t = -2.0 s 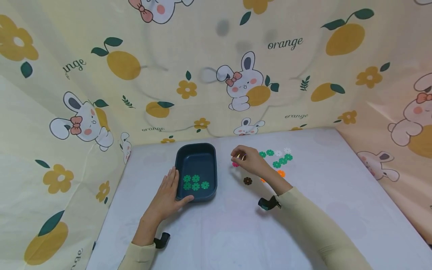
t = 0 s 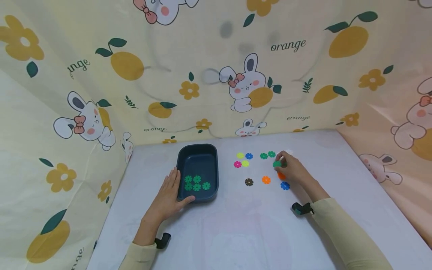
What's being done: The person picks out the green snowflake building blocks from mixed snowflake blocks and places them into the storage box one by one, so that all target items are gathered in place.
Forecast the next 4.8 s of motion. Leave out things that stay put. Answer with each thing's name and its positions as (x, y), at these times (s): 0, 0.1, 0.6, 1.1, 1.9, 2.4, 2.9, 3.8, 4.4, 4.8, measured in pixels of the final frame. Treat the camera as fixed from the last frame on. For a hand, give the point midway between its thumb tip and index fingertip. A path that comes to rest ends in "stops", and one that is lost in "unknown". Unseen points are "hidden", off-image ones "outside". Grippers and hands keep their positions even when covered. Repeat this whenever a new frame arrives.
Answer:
green snowflake block: (277, 164) (277, 164) (266, 162) (248, 161) (214, 162) (203, 168) (204, 176) stops
right hand: (280, 165) (279, 165) (272, 160) (253, 159) (219, 159) (207, 165) (208, 173) (207, 173) (213, 165) (234, 158)

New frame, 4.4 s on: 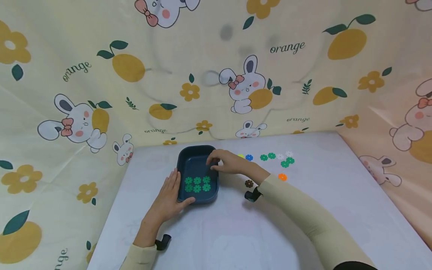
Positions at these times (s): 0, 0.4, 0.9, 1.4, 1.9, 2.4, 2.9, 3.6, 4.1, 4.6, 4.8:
green snowflake block: (264, 157) (264, 157) (264, 157) (264, 157) (263, 156) (263, 156) (258, 158) (237, 156) (219, 158) (209, 161) (207, 162)
right hand: (213, 167) (234, 160) (255, 158) (266, 156) (267, 157) (266, 157) (263, 155) (243, 155) (224, 156) (214, 158) (212, 159)

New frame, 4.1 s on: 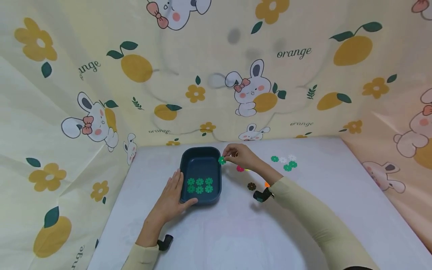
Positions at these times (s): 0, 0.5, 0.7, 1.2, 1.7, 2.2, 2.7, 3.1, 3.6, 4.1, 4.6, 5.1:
green snowflake block: (222, 160) (212, 163) (211, 164) (208, 171) (208, 172) stops
right hand: (228, 158) (217, 160) (215, 161) (212, 167) (212, 169) (212, 171) (211, 167) (218, 160) (243, 157) (266, 158) (277, 160) (279, 158)

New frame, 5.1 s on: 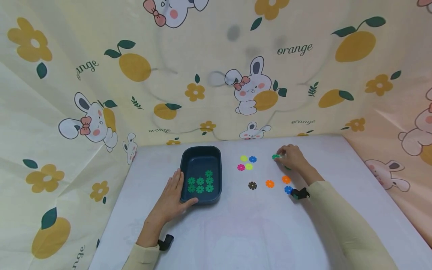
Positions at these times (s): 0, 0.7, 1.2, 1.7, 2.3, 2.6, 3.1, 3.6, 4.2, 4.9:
green snowflake block: (276, 157) (270, 157) (258, 157) (239, 156) (219, 163) (210, 165) (203, 169) (200, 171) stops
right hand: (280, 157) (275, 157) (263, 155) (245, 155) (223, 161) (214, 162) (207, 166) (204, 168) (204, 170) (206, 166)

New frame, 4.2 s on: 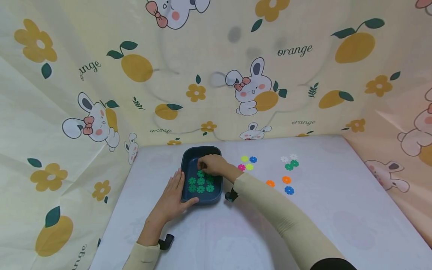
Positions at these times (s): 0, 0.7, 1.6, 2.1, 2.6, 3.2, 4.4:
green snowflake block: (289, 167) (289, 167) (289, 167) hidden hidden (289, 166) (276, 167)
right hand: (205, 170) (206, 166) (239, 158) (267, 156) (286, 162) (293, 167) (282, 166)

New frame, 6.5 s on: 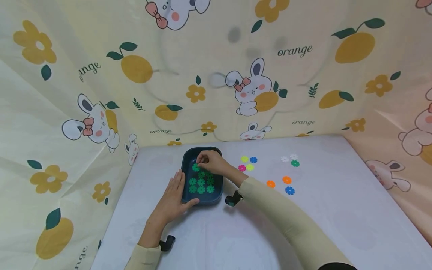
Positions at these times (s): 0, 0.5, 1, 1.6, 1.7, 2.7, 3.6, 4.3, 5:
right hand: (202, 165) (198, 168) (198, 170) (198, 168) (198, 166) (243, 153) (292, 159) (300, 163) (293, 162)

